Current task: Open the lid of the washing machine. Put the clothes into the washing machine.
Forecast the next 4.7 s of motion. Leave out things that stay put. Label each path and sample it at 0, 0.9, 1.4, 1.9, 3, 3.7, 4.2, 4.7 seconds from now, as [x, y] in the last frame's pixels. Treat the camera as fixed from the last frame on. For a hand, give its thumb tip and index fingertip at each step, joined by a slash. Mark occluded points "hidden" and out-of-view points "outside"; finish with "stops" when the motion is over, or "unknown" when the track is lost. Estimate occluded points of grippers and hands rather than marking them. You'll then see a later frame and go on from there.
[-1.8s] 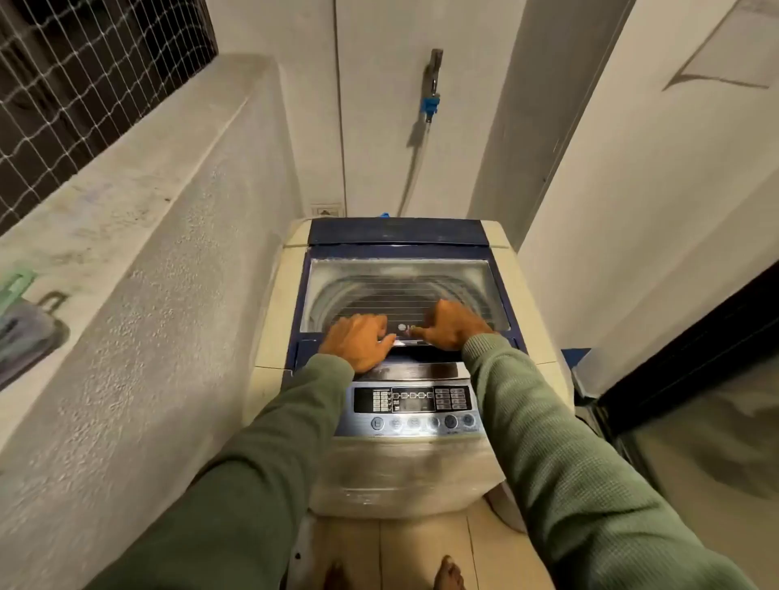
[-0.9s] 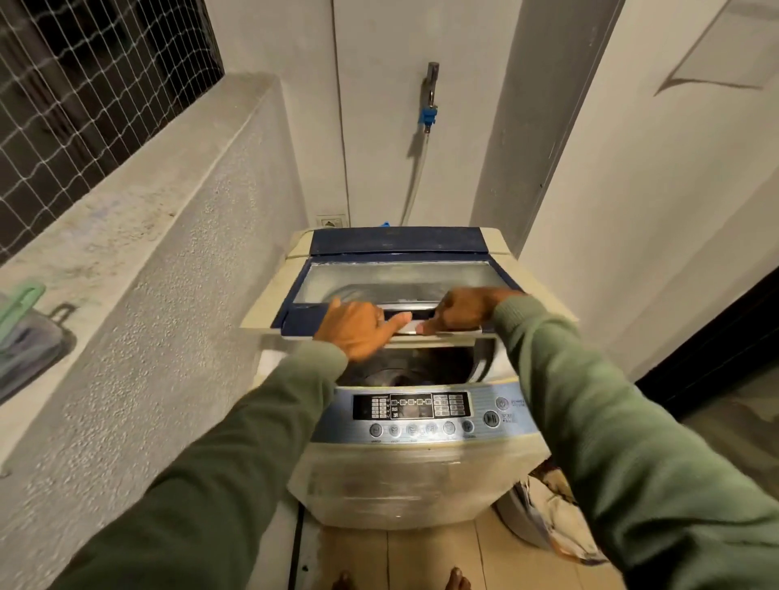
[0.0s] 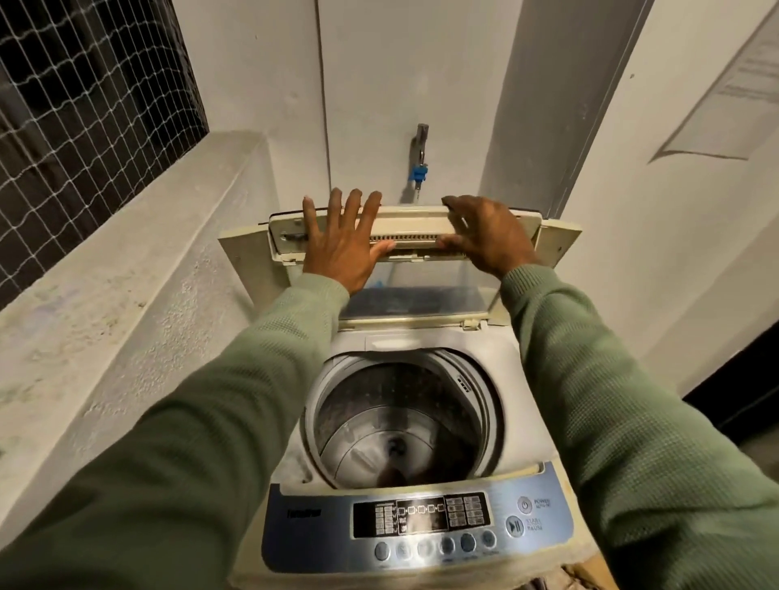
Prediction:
washing machine lid with glass window: [402, 268] [401, 253] [395, 254] [395, 251] [403, 245] [400, 259] stops
left hand: [392, 240]/[374, 190] [379, 191]/[366, 161] [377, 184]/[368, 161] [378, 184]/[368, 161] [387, 216]/[378, 191] [380, 331]/[376, 301] [444, 380]/[437, 351] [616, 440]/[602, 410]
right hand: [440, 239]/[447, 202] [423, 189]/[428, 171] [416, 183]/[420, 174] [418, 183]/[425, 178] [440, 210]/[438, 193] [445, 329]/[439, 314] [501, 372]/[494, 352] [656, 441]/[641, 423]

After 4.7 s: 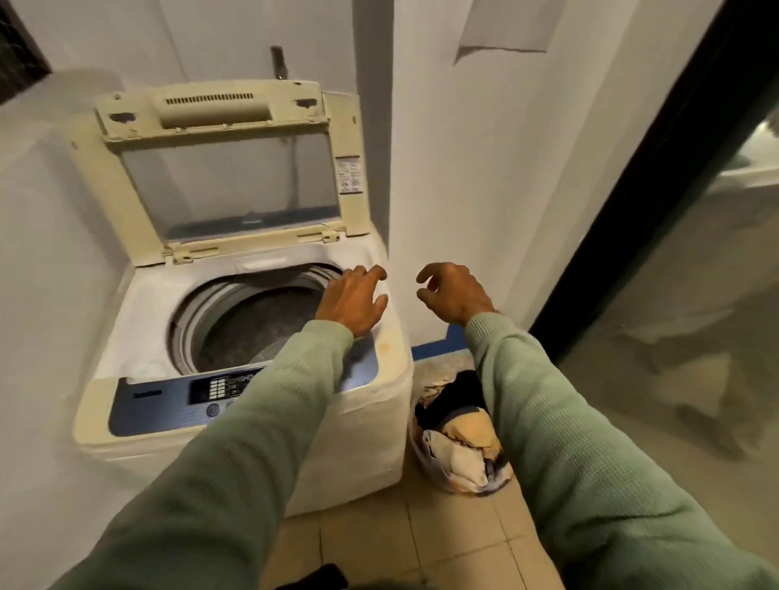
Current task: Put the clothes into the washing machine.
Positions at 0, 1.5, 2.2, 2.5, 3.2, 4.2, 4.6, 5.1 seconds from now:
black garment: [455, 395] [455, 395] [463, 397] [467, 391] [491, 357] [522, 256] [521, 236] [464, 228]
left hand: [385, 293]/[382, 273] [467, 396]/[468, 381] [460, 410]/[458, 391] [459, 407]/[458, 385] [494, 350]/[473, 306] [540, 223]/[502, 191] [507, 122]/[526, 115] [464, 102]/[474, 82]
right hand: [420, 291]/[418, 281] [487, 401]/[486, 391] [479, 405]/[490, 388] [488, 388]/[487, 383] [516, 325]/[514, 327] [564, 130]/[542, 139] [557, 191]/[557, 166] [483, 202]/[523, 153]

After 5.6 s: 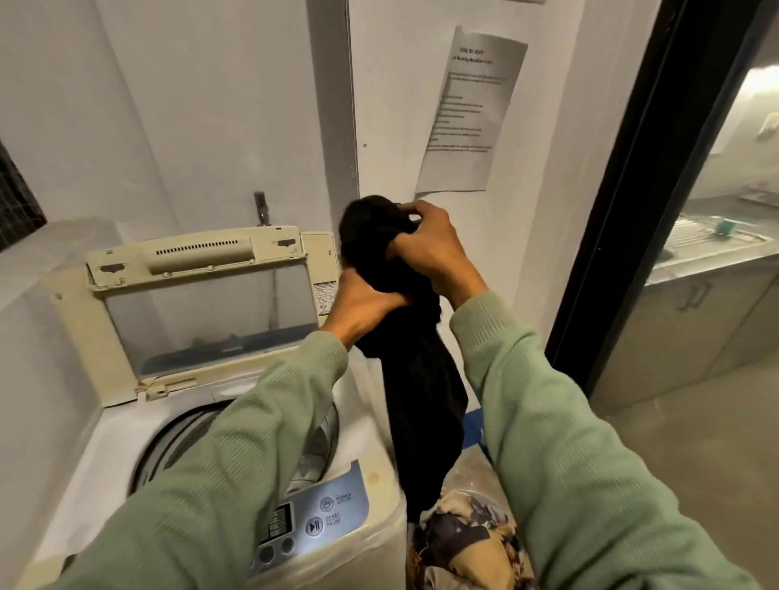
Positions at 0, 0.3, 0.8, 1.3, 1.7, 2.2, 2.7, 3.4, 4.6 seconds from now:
black garment: [411, 341] [413, 307] [411, 258] [384, 289] [308, 311] [225, 365] [236, 427] [262, 464] [283, 488]
left hand: [427, 296]/[386, 261] [380, 252]/[356, 244] [395, 223]/[387, 226] [421, 299]/[380, 272] [279, 297]/[277, 299] [210, 350]/[224, 360] [208, 409]/[168, 425] [219, 422]/[217, 451] [256, 422]/[261, 423]
right hand: [390, 248]/[394, 209] [416, 257]/[454, 216] [459, 341]/[450, 334] [408, 232]/[378, 266] [346, 295]/[357, 281] [229, 336]/[224, 349] [227, 400]/[241, 388] [268, 427]/[290, 421] [268, 425]/[265, 423]

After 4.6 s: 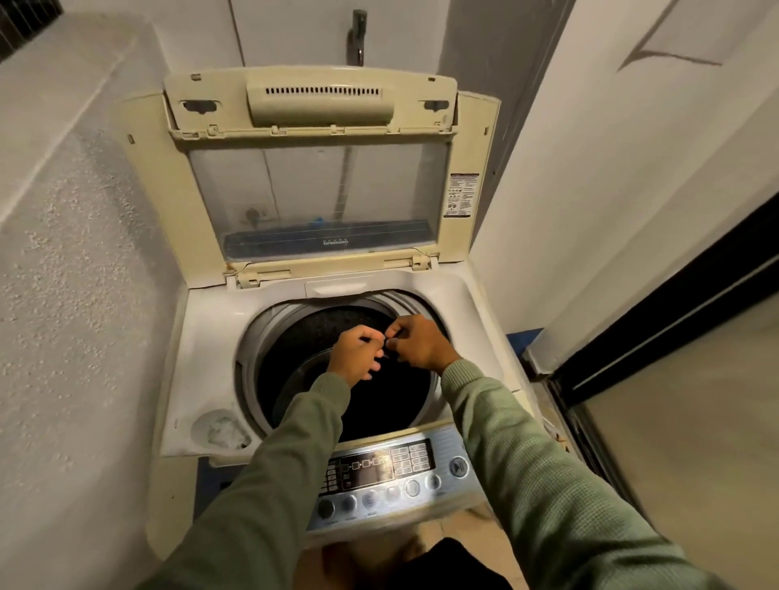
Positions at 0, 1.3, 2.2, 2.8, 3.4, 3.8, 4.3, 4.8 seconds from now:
orange, beige and purple patterned sheet: [564, 471] [564, 471] [530, 462] [560, 446] [643, 418] [729, 392] [732, 320] [729, 298]
left hand: [379, 339]/[385, 341] [590, 462]/[593, 462] [519, 497]/[518, 487] [565, 490]/[527, 429] [662, 409]/[600, 359] [768, 338]/[729, 262] outside outside
right hand: [390, 344]/[387, 341] [646, 469]/[646, 470] [535, 484]/[545, 455] [578, 433]/[581, 414] [657, 360]/[667, 346] [762, 303]/[767, 282] [745, 356]/[756, 243] [728, 347]/[739, 340]

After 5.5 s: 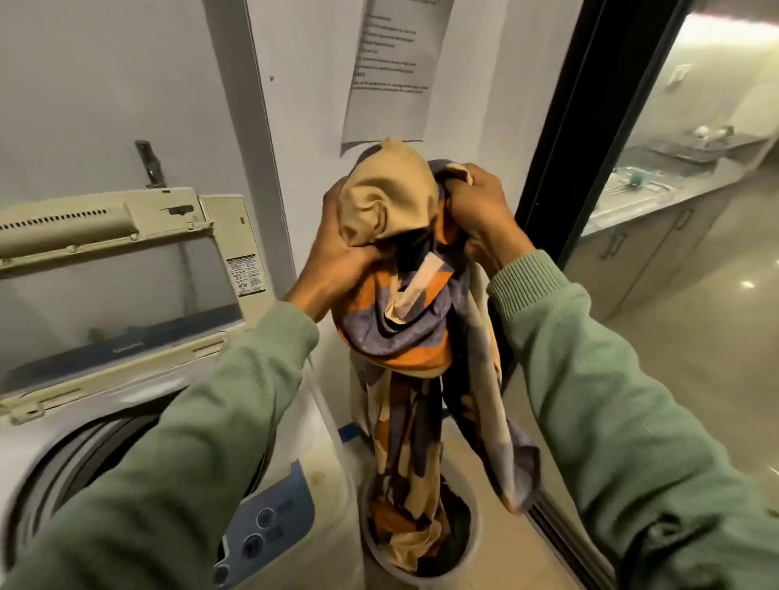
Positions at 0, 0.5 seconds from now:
left hand: [398, 243]/[357, 186] [365, 234]/[337, 206]
right hand: [449, 186]/[431, 180] [417, 205]/[431, 186]

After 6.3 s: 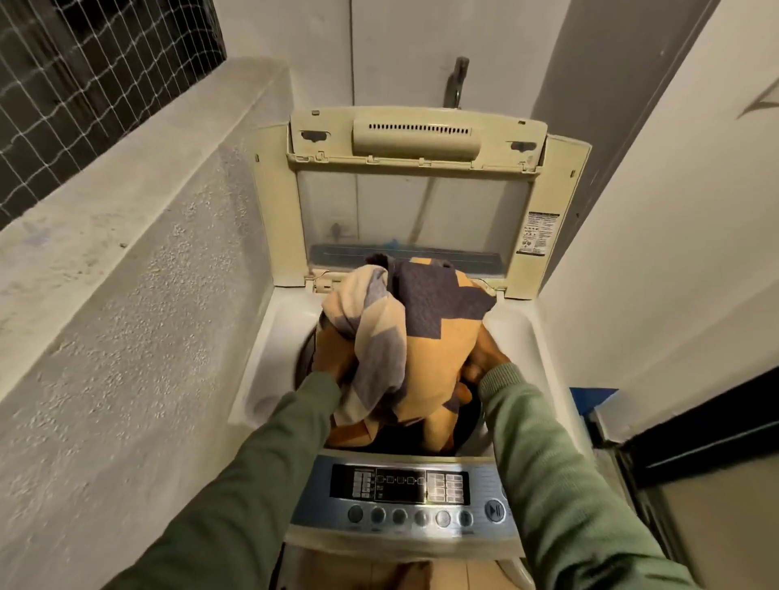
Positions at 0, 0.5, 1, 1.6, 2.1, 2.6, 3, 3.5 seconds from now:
orange, beige and purple patterned sheet: [408, 341] [406, 369] [402, 387] [398, 396] [417, 411] stops
left hand: [357, 338]/[346, 330] [380, 348]/[366, 355] [374, 362]/[352, 367] [374, 371]/[375, 367] [388, 351]/[391, 347] [495, 370]/[504, 364] [654, 426]/[665, 417] [675, 508]/[680, 503]

